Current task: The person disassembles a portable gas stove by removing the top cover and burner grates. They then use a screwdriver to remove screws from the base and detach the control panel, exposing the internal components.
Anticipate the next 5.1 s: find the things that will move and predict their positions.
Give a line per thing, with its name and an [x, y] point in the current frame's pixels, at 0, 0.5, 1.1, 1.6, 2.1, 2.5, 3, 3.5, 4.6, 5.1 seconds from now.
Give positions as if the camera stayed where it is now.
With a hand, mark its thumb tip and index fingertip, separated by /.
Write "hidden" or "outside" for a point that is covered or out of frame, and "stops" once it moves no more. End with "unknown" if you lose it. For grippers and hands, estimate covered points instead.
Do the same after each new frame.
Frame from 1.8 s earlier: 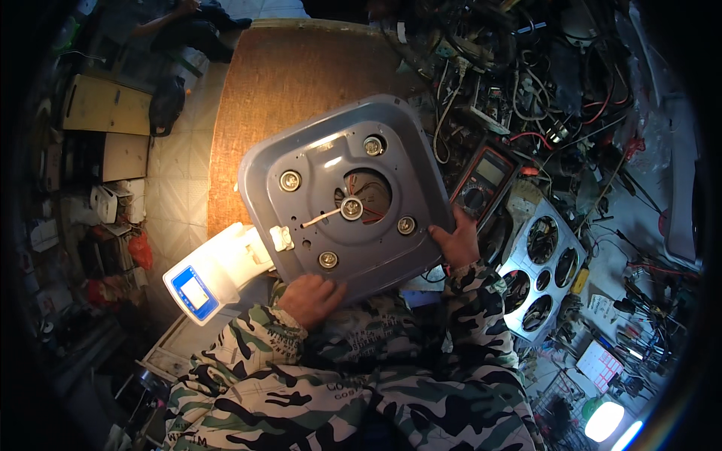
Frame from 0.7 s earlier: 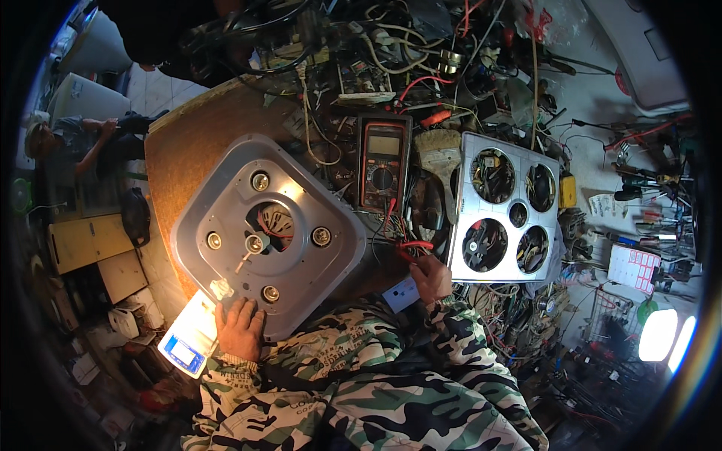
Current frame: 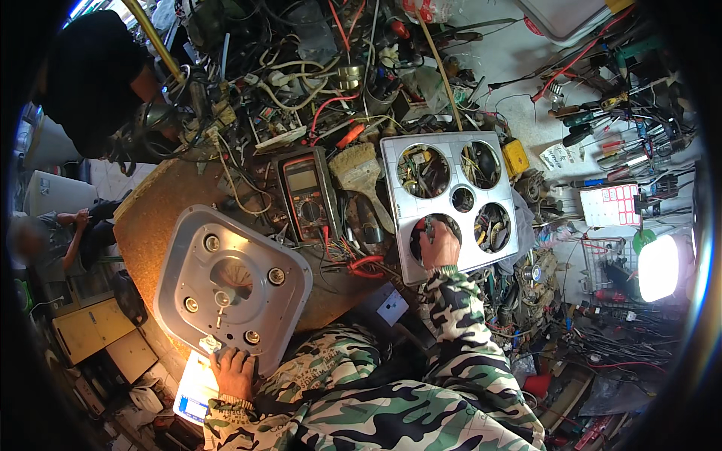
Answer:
red-handled screwdriver: hidden [457, 226] [474, 204] [258, 354] [256, 358] [278, 306] [298, 276] [296, 276] [286, 281] [280, 284]
left hand: [255, 377]/[250, 358] [260, 373]/[253, 354] [257, 372]/[241, 365] [255, 359]/[246, 348] stops
right hand: [423, 234]/[433, 224] [452, 230]/[456, 221] [478, 201]/[480, 185] [270, 357]/[255, 348] [268, 360]/[254, 352] [287, 308]/[280, 296] [308, 278]/[305, 265] [305, 276]/[302, 264] [295, 289]/[291, 279] [280, 290]/[282, 276]

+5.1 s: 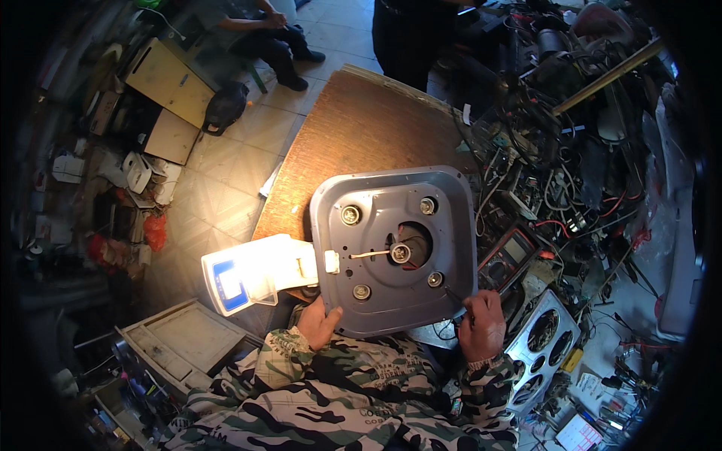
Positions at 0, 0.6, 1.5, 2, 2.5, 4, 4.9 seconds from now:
red-handled screwdriver: [464, 301] [465, 301] [468, 302] [466, 301] [473, 304] [473, 304] [507, 316]
left hand: [338, 309]/[341, 290] [336, 309]/[340, 291] [337, 310]/[336, 299] [423, 305]/[420, 294] [443, 292]/[441, 289] [445, 293]/[444, 289] [447, 289]/[446, 286]
right hand: [459, 304]/[472, 298] [465, 308]/[473, 300] [464, 308]/[476, 297] [465, 312]/[478, 297] [471, 308]/[481, 297] [474, 310]/[483, 297] [504, 312]/[512, 309]

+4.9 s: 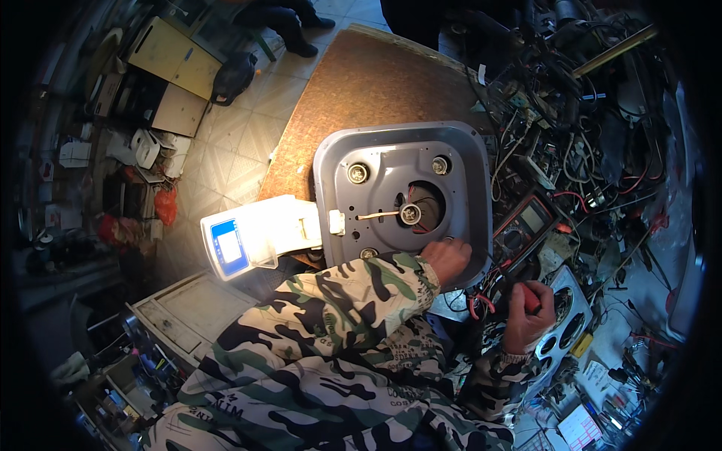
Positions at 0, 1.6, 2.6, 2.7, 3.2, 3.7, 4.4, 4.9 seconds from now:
red-handled screwdriver: [521, 291] [491, 167] [488, 158] [489, 156] [479, 149] [486, 152] [480, 151] [479, 153]
left hand: [460, 258]/[459, 254] [341, 267]/[342, 266] [346, 268]/[346, 264] [348, 268]/[347, 263] unknown
right hand: [518, 286]/[527, 283] [485, 158]/[498, 160] [472, 146]/[493, 157] [475, 143]/[498, 156] [475, 148]/[484, 139] [486, 150]/[496, 147] [479, 156]/[488, 151] [479, 159]/[486, 144]

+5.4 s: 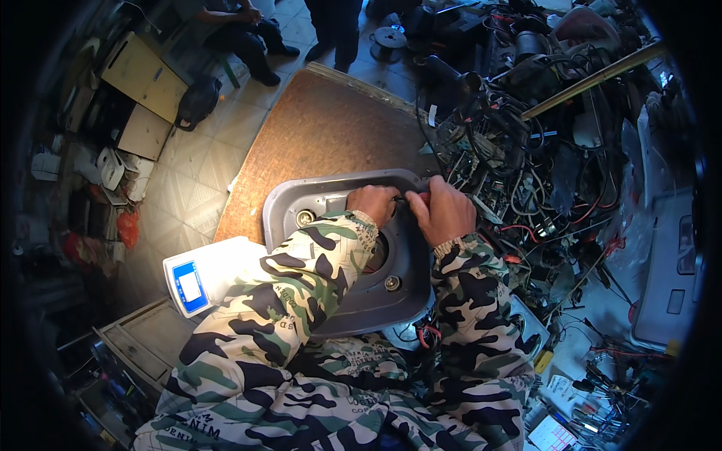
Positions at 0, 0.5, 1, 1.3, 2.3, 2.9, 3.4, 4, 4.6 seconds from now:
red-handled screwdriver: [420, 197] [417, 197] [421, 203] [441, 207] [447, 232] [441, 228] [407, 207] [381, 199] [391, 191]
left hand: [394, 203]/[395, 193] [392, 200]/[394, 193] [398, 201]/[400, 195] [391, 199]/[391, 194] [388, 196]/[386, 193] [364, 193]/[369, 199] [356, 216]/[350, 217] stops
right hand: [419, 200]/[426, 190] [418, 203]/[423, 190] [426, 209]/[430, 199] [439, 207]/[446, 200] [447, 232]/[454, 228] [439, 229]/[447, 224] [405, 203]/[414, 200] [390, 214]/[388, 205] [396, 194]/[404, 185]

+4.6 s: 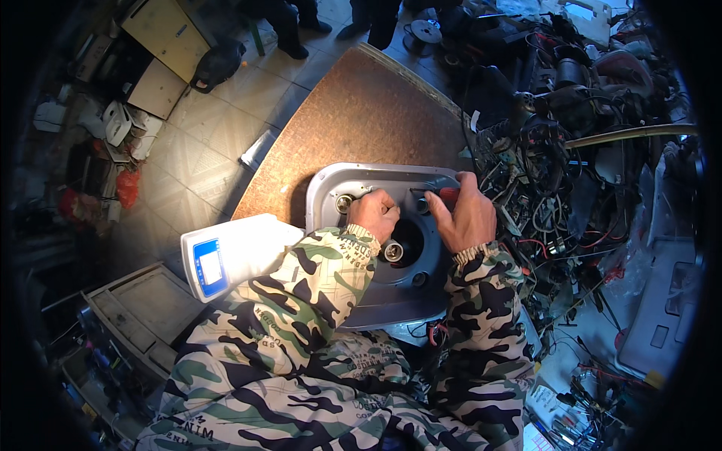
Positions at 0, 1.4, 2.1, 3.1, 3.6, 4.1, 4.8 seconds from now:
red-handled screwdriver: [441, 193] [443, 192] [437, 189] [446, 194] [438, 222] [409, 196] [390, 190]
left hand: [395, 209]/[389, 208] [376, 282]/[375, 280] [384, 276]/[383, 275] [388, 219]/[392, 221] [369, 217]/[375, 218] [369, 237]/[375, 232] [370, 237]/[375, 230]
right hand: [446, 197]/[455, 189] [446, 195]/[451, 189] [439, 196]/[445, 186] [462, 207]/[454, 194] [448, 229]/[448, 218] [415, 203]/[418, 187] [388, 197]/[394, 180]

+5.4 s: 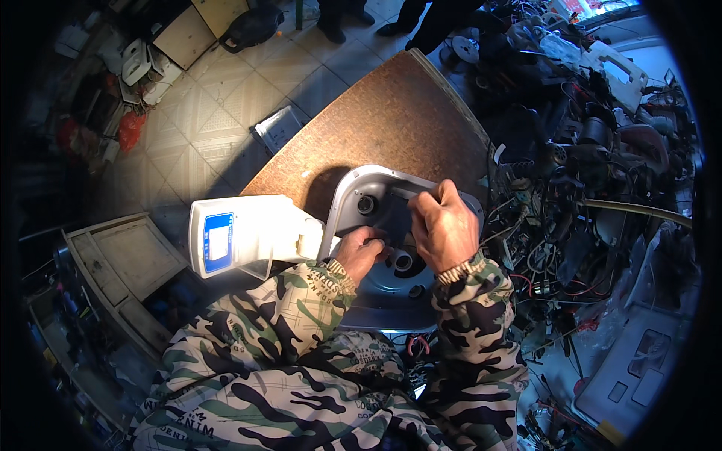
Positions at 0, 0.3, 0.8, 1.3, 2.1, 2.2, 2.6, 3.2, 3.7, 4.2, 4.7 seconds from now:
red-handled screwdriver: [413, 202] [422, 211] [423, 206] [425, 204] [441, 217] [453, 221] [431, 212] [397, 198] [480, 241] [442, 226] [436, 221]
left hand: [381, 242]/[386, 236] [384, 243]/[389, 236] [385, 242]/[389, 235] [383, 242]/[388, 235] [383, 242]/[388, 236] [383, 243]/[389, 236] [380, 258]/[388, 253] [359, 277]/[368, 276] [373, 265]/[382, 264] [395, 225]/[392, 204] [396, 223]/[394, 203]
right hand: [417, 216]/[419, 188] [410, 208]/[427, 198] [425, 218]/[435, 205] [428, 209]/[437, 199] [439, 222]/[447, 209] [445, 223]/[460, 214] [425, 206]/[436, 211] [397, 200]/[404, 201] [458, 222]/[478, 226] [437, 213]/[446, 221] [432, 207]/[440, 214]

